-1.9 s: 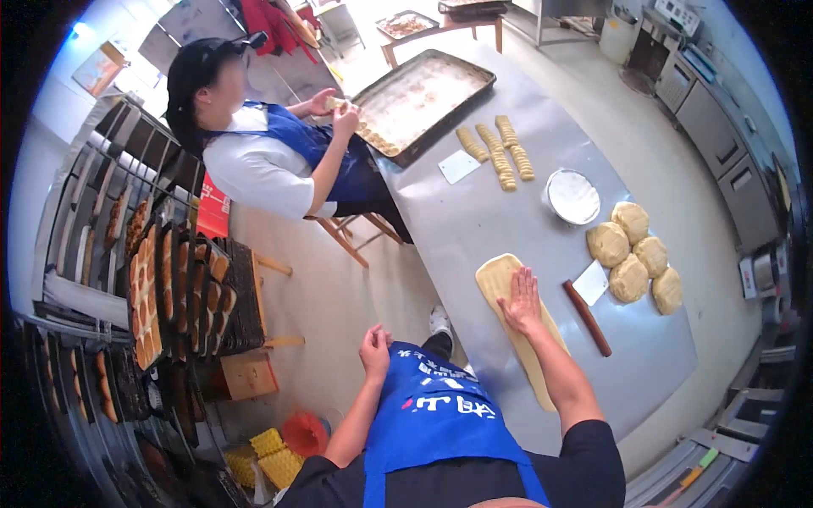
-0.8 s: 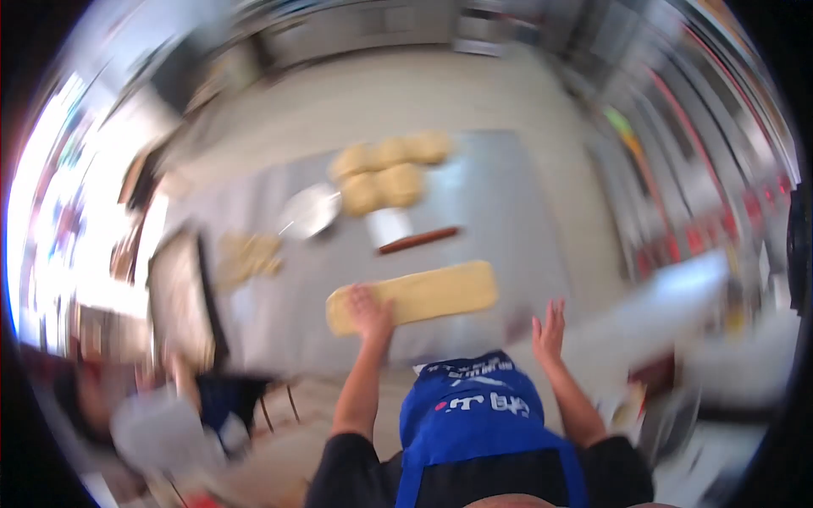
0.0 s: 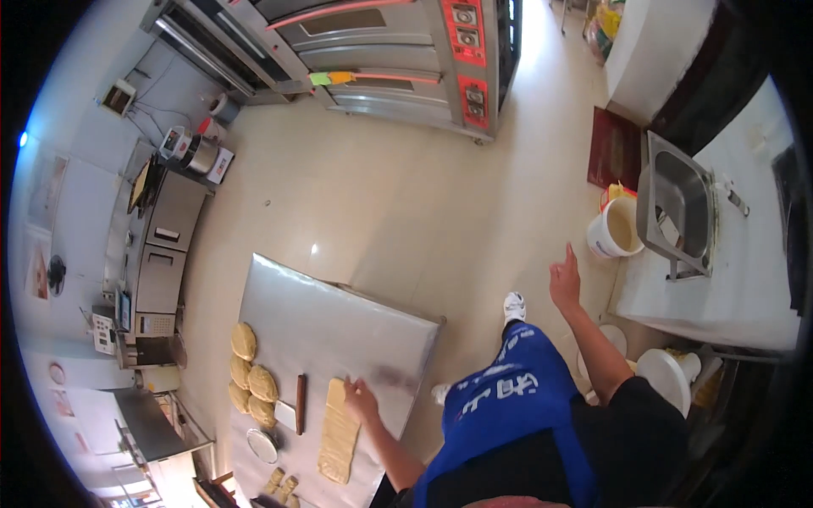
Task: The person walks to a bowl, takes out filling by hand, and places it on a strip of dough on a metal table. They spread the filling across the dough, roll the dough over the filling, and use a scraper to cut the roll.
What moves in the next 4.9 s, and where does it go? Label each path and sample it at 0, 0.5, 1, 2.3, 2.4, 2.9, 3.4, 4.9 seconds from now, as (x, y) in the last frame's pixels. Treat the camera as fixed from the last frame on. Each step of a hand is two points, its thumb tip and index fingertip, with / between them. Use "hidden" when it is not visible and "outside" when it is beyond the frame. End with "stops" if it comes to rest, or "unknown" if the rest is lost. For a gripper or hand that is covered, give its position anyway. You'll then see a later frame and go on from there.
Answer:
stainless steel fridge door: (159, 279) (159, 279) (159, 279) (159, 279) (159, 279) (159, 279) (159, 279) (164, 224)
left hand: (359, 379)/(346, 376) (404, 225)/(389, 219) (326, 87)/(318, 85) (184, 156)/(181, 164) (181, 165)/(180, 173) (173, 213)/(177, 217) (158, 239)/(159, 237) (139, 264)/(141, 267)
right hand: (554, 264)/(568, 243) (484, 166)/(481, 162) (407, 66)/(410, 68) (235, 113)/(237, 112) (227, 123)/(229, 121) (184, 154)/(185, 154) (148, 192)/(149, 190) (147, 199)/(147, 199)

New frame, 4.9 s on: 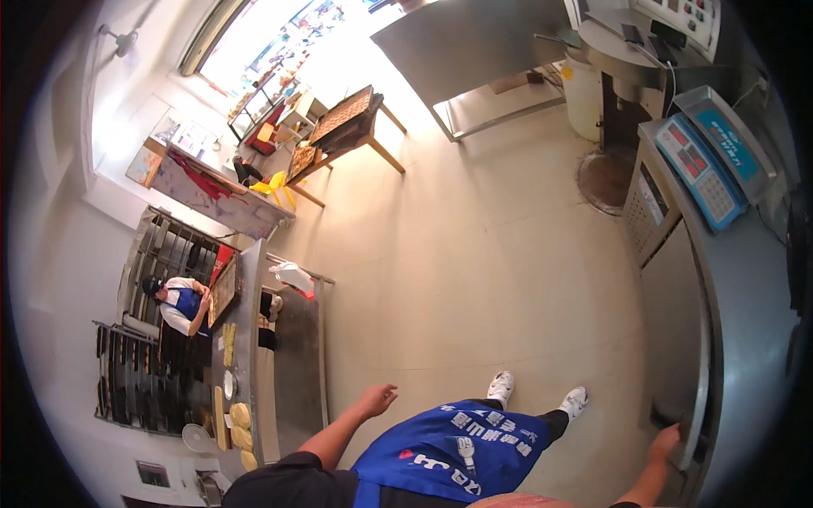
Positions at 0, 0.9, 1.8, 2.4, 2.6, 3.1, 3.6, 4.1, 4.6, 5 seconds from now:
stainless steel fridge door: (676, 333) (589, 288) (530, 205) stops
lime green plastic basin: hidden (700, 353) (700, 337) (700, 328) (694, 326) (691, 307) (695, 297) (697, 298) (695, 299) (692, 303)
left hand: (397, 395)/(397, 388) (549, 288)/(545, 290) (594, 312)/(580, 289) (678, 324)/(669, 318) (675, 325)/(665, 324) (664, 318)/(655, 314) (665, 316)/(659, 308) (668, 316)/(661, 309) (667, 313)/(660, 306) (660, 318)/(653, 310)
right hand: (674, 428)/(682, 421) (624, 394)/(623, 394) (723, 342)/(720, 337) (681, 352)/(673, 347) (676, 350)/(667, 345) (693, 330)/(699, 328) (691, 276)/(694, 280) (691, 277)/(693, 281) (702, 295)/(705, 294) (712, 342)/(715, 344)

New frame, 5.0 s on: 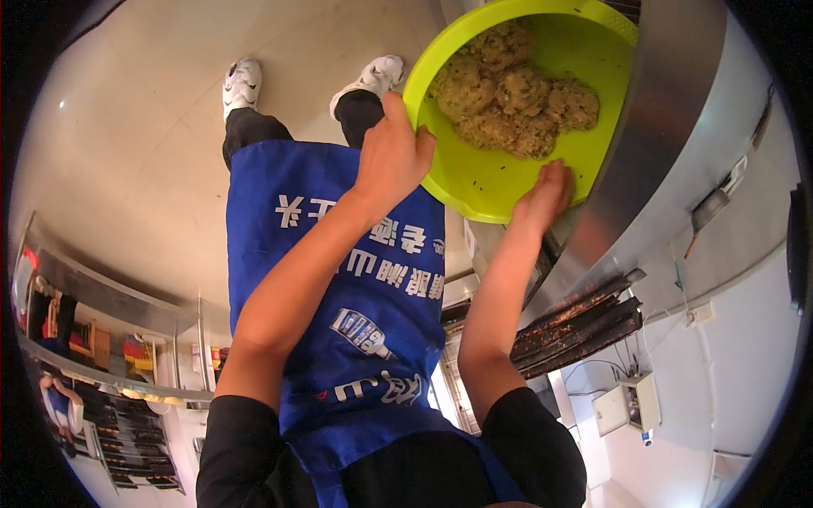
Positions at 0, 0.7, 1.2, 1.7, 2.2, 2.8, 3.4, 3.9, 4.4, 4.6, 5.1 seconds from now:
lime green plastic basin: (523, 105) (523, 105) (526, 103) (522, 98) (527, 99) (537, 100) (537, 106) (592, 193) (592, 345) (578, 414) outside
large lump of speckled filling: (573, 104) (573, 100) (573, 94) (571, 92) (570, 75) (599, 96) (492, 212) (541, 398) (581, 485) outside outside
left hand: (424, 130)/(402, 110) (422, 126)/(399, 98) (426, 129)/(402, 102) (421, 123)/(399, 96) (423, 127)/(402, 100) (432, 123)/(412, 99) (439, 138)/(421, 109) (518, 116)/(511, 78) (555, 106)/(539, 86) (177, 73)/(175, 21) unknown
right hand: (554, 162)/(560, 157) (608, 122)/(593, 114) (620, 118)/(600, 108) (615, 113)/(581, 93) (585, 75)/(597, 79) (577, 87)/(623, 112) (507, 233)/(504, 186) (570, 358)/(556, 348) (615, 445)/(615, 442) (607, 474)/(601, 476) outside

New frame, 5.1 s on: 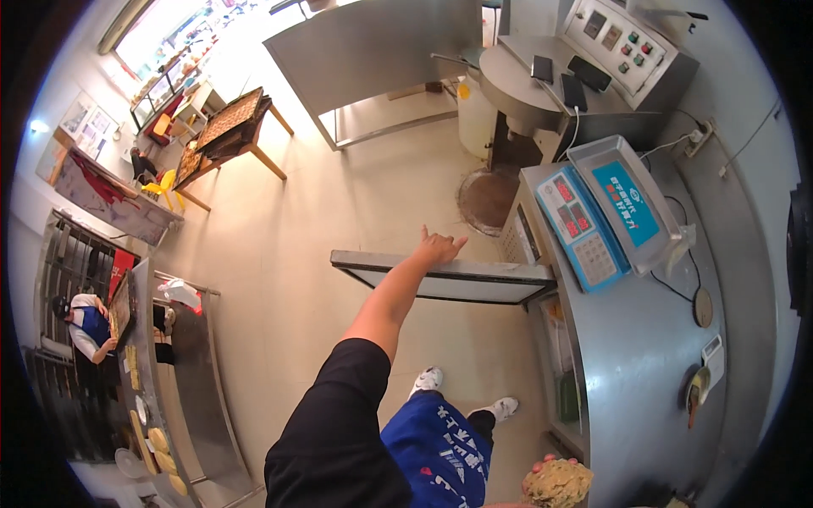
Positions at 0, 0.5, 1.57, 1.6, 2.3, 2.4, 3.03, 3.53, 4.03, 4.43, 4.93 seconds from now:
stainless steel fridge door: (445, 278) (465, 334) (555, 364) stops
large lump of speckled filling: (558, 483) (552, 507) outside outside outside outside outside outside outside (142, 497) (121, 468)
left hand: (467, 239)/(450, 245) (466, 308)/(462, 315) (308, 443)/(317, 449) (306, 443)/(316, 449) outside outside outside outside outside outside outside
right hand: (582, 445)/(567, 427) (591, 505)/(574, 485) outside outside outside outside outside outside outside (137, 506)/(137, 499) (114, 475)/(114, 469)

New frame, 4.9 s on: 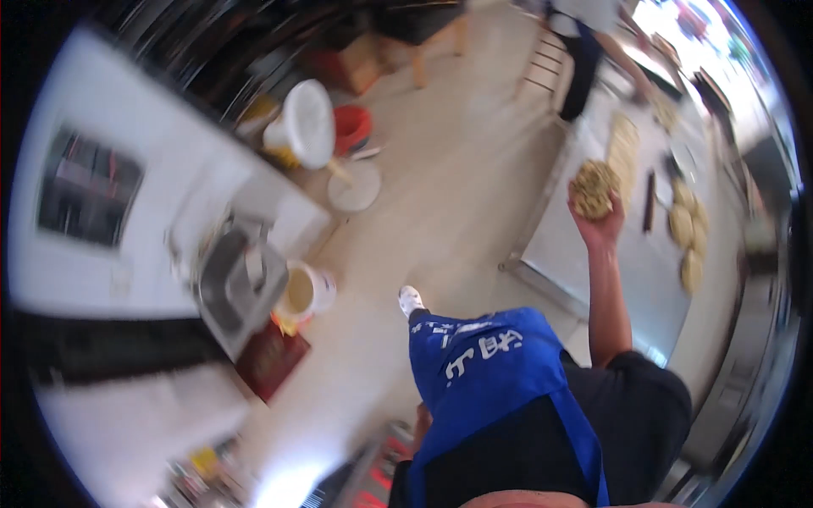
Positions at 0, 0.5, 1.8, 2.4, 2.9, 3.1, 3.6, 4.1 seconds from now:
large lump of speckled filling: (593, 189) (594, 168) (661, 119) (663, 123) stops
left hand: (419, 398)/(425, 400) (348, 206)/(350, 211) (559, 20)/(556, 23) (636, 54)/(636, 58) (644, 67)/(642, 71) (645, 67)/(644, 71) (647, 87)/(646, 91) (643, 84)/(643, 88)
right hand: (611, 194)/(591, 173) (610, 145)/(605, 135) (671, 92)/(677, 106) (666, 100)/(680, 111) (647, 80)/(658, 97) (650, 87)/(665, 103) (642, 133)/(655, 156) (637, 133)/(650, 153)

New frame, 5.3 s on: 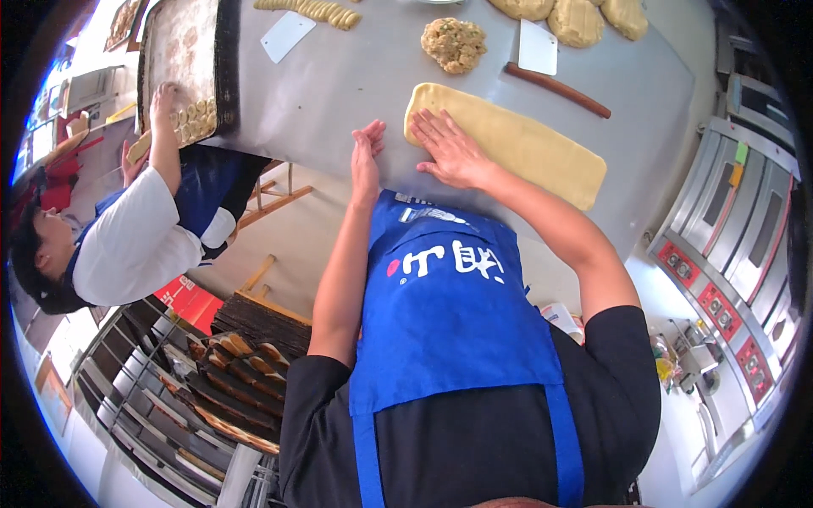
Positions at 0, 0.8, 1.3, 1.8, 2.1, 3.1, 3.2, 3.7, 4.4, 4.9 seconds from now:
large lump of speckled filling: (453, 44) (444, 39) (467, 42) (462, 35) (461, 40) (471, 39) (468, 38) (462, 43) stops
small portion of speckled filling: hidden hidden hidden hidden hidden hidden hidden (424, 106) (418, 108) (442, 113)
left hand: (354, 130)/(378, 121) (380, 119)/(388, 108) (379, 114)/(391, 107) (379, 108)/(392, 104) (427, 92)/(417, 65) (409, 98)/(402, 75) (396, 106)/(387, 86) (395, 113)/(394, 101) (410, 119)/(409, 95) (433, 122)/(438, 108)
right hand: (417, 169)/(410, 125) (430, 52)/(431, 10) (437, 73)/(433, 41) (441, 31)/(466, 3) (438, 32)/(454, 1) outside/(463, 0) outside/(458, 1) (432, 128)/(414, 93) (422, 124)/(426, 100) (452, 123)/(449, 108)

